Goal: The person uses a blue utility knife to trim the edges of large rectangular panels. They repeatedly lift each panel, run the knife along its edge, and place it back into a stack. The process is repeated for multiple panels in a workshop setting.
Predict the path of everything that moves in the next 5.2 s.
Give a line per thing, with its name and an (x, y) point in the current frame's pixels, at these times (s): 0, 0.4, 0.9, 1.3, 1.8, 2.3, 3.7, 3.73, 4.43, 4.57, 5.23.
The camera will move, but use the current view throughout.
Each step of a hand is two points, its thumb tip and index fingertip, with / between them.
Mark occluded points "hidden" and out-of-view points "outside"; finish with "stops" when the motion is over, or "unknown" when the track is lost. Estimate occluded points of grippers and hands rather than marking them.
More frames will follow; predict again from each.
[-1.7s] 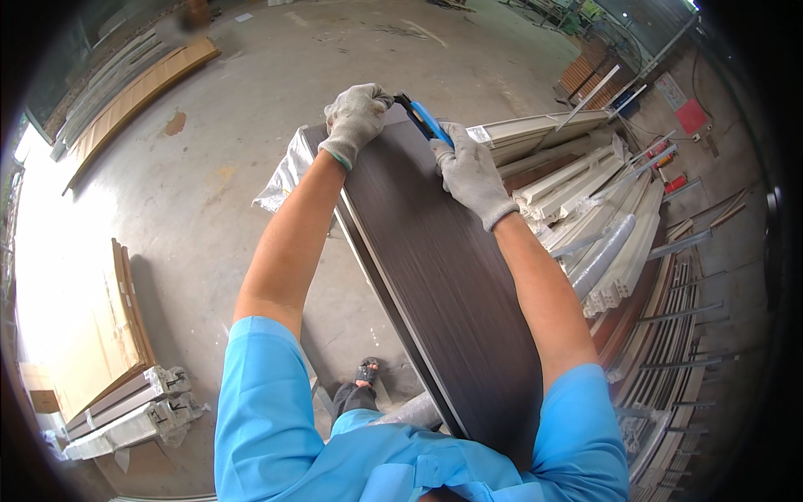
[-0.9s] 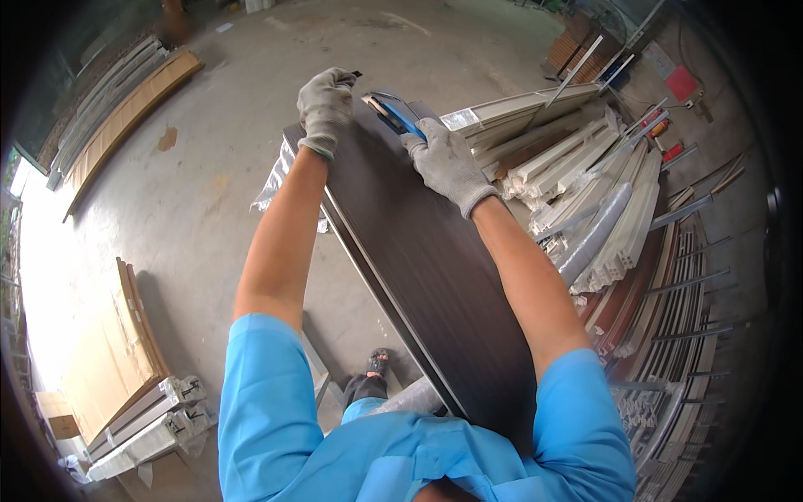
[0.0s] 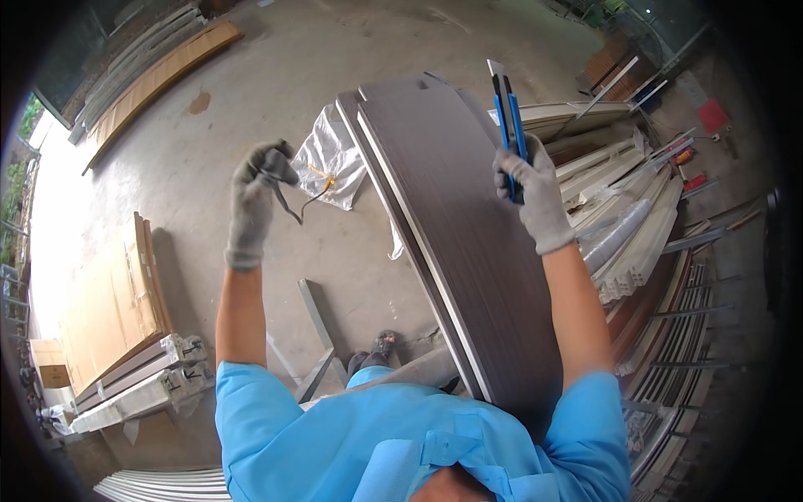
blue utility knife: (508, 128) (552, 265) hidden outside outside outside outside outside outside outside outside
black rubber seal strip: (286, 201) (472, 293) outside (459, 479) (404, 365) (410, 369) stops
left hand: (280, 157)/(292, 151) (508, 329)/(492, 315) (450, 469)/(455, 454) (466, 496)/(465, 491) (458, 452)/(470, 439) (456, 482)/(465, 474) outside outside outside outside outside
right hand: (501, 146)/(501, 147) (506, 345)/(498, 302) outside outside outside outside outside outside outside outside outside

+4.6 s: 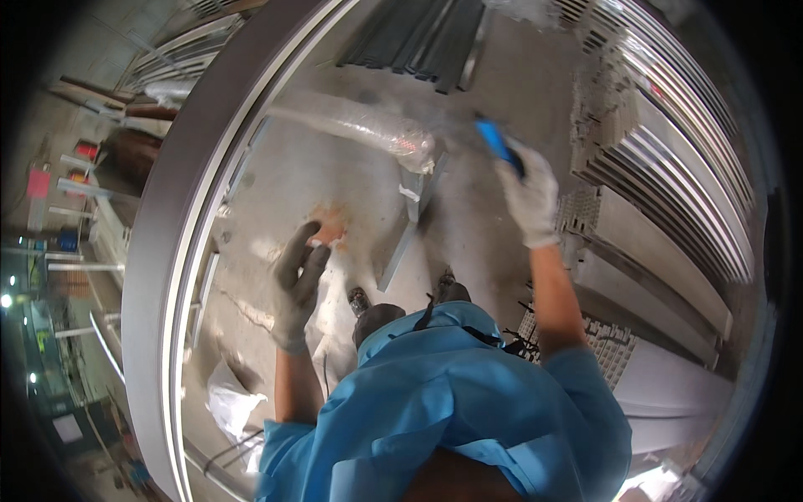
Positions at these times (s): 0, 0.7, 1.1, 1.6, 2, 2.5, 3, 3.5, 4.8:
blue utility knife: (498, 144) (614, 251) (646, 372) (646, 365) stops
long dark brown panel: (161, 213) (161, 213) (161, 213) (161, 213) (188, 217) (135, 267) (124, 260) (142, 282) outside
left hand: (318, 250)/(310, 228) (318, 155)/(310, 141) (335, 120)/(331, 106) (237, 166)/(223, 153) (132, 299)/(132, 299) (137, 302)/(146, 314) (119, 308)/(125, 322) (156, 391)/(147, 372) outside
right hand: (502, 164)/(510, 142) (597, 260)/(607, 261) (634, 369)/(635, 379) (621, 252)/(630, 246) (252, 248)/(253, 238) (218, 250)/(223, 242) (211, 244)/(223, 241) (246, 227)/(242, 226) (483, 457)/(443, 422)

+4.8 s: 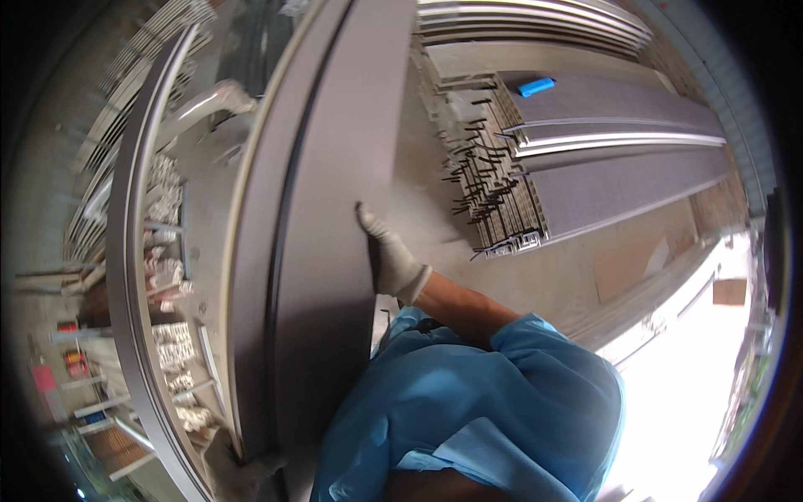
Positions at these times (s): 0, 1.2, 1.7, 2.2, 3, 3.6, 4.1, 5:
long dark brown panel: (320, 251) (532, 266) (582, 258) (645, 203) (668, 177) (640, 182) (609, 240) (665, 198)
left hand: (279, 462)/(254, 436) (525, 446)/(484, 455) (591, 421)/(544, 416) (646, 334)/(623, 333) (674, 297)/(666, 279) (700, 273)/(708, 263) (599, 295)/(571, 275) (648, 231)/(634, 228)
right hand: (361, 201)/(323, 216) (628, 193)/(571, 178) (701, 197)/(666, 161) (741, 186)/(722, 150) unknown

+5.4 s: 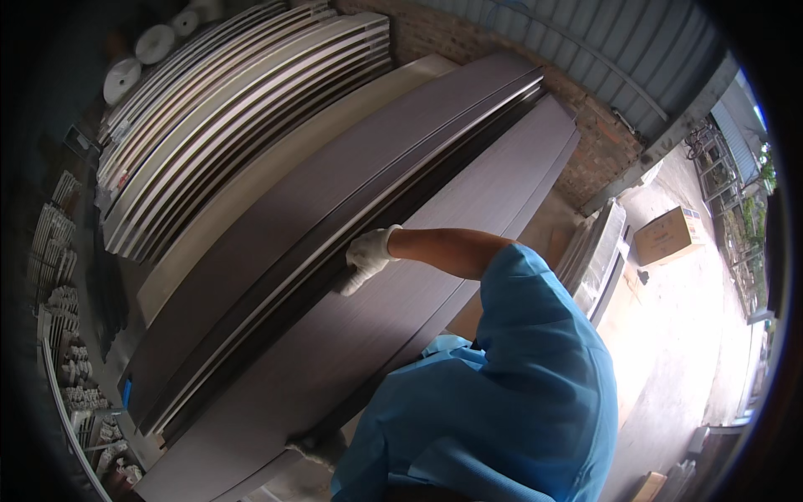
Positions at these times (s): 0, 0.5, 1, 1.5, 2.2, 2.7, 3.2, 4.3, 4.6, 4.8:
long dark brown panel: (364, 320) (395, 278) (341, 318) (316, 333) (318, 328) (407, 260) (412, 251) (287, 359) (278, 365) (283, 366)
left hand: (284, 430)/(298, 415) (309, 389)/(329, 377) (328, 368)/(345, 357) (332, 354)/(348, 351) (330, 350)/(342, 348) (333, 365)/(342, 357) (339, 353)/(347, 352) (291, 401)/(307, 394) (302, 394)/(309, 386) (304, 396)/(311, 388)
right hand: (348, 297)/(366, 272) (384, 241)/(399, 227) (383, 233)/(388, 226) (392, 221)/(398, 205) (385, 222)/(382, 207) (516, 193)/(530, 190) (515, 198)/(498, 207) (271, 199)/(276, 181) (257, 193)/(273, 175) (257, 193)/(275, 178)

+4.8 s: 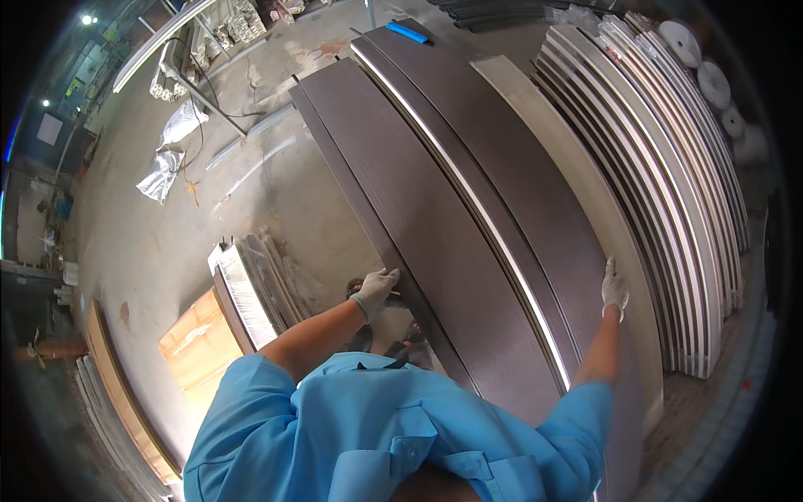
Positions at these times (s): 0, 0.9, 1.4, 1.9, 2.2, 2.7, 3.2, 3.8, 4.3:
long dark brown panel: (433, 251) (493, 219) (493, 219) (493, 219) (493, 219) (493, 219) hidden hidden hidden
black rubber seal strip: (201, 73) (201, 73) (201, 73) (201, 73) (201, 73) (201, 73) (201, 73) (188, 70) (165, 106)
left hand: (396, 268)/(402, 274) (398, 258)/(395, 268) (266, 200)/(273, 208) (225, 157)/(231, 162) (218, 129)/(224, 134) (209, 52)/(212, 55) (210, 32)/(208, 34) (157, 51)/(158, 51) (171, 46)/(186, 37)
right hand: (610, 257)/(615, 271) (565, 193)/(587, 199) (421, 136)/(435, 138) (316, 69)/(323, 69) (286, 65)/(292, 65) (292, 60)/(302, 63) (316, 25)/(323, 29) (299, 14)/(303, 16) outside

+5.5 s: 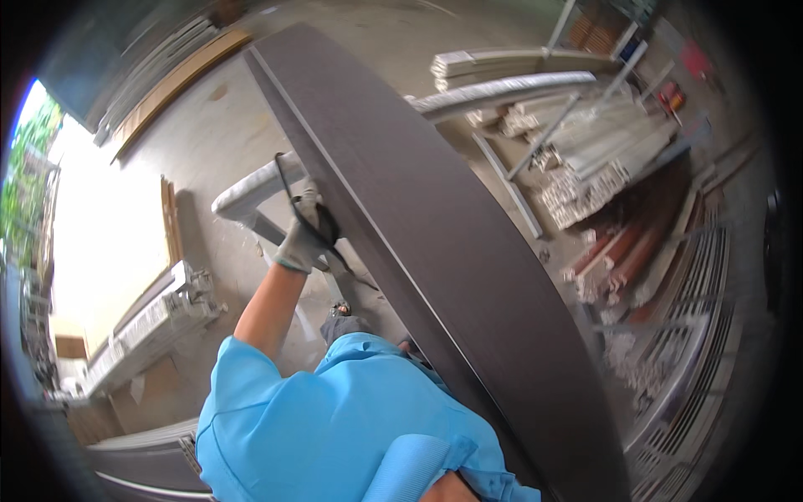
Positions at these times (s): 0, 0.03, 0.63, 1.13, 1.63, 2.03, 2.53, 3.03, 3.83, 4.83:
long dark brown panel: (445, 245) (454, 249) (544, 406) (473, 409) (385, 268) (279, 258) stops
black rubber seal strip: (316, 230) (314, 232) hidden hidden (310, 216) (189, 149) (350, 240) (416, 410) (458, 486) outside
left hand: (311, 177)/(334, 171) (306, 177)/(329, 171) (400, 169)/(409, 177) (350, 139)/(363, 148) (278, 168)/(304, 168) (124, 138)/(139, 136) (261, 238)/(268, 228) (296, 194)/(331, 150) (473, 469)/(499, 484) outside
right hand: (557, 402)/(552, 397) (553, 409)/(549, 405) (485, 453)/(481, 455) (447, 450)/(446, 454) (468, 438)/(475, 443) (442, 401)/(462, 400) (262, 295)/(315, 255) (385, 468)/(383, 467) outside outside

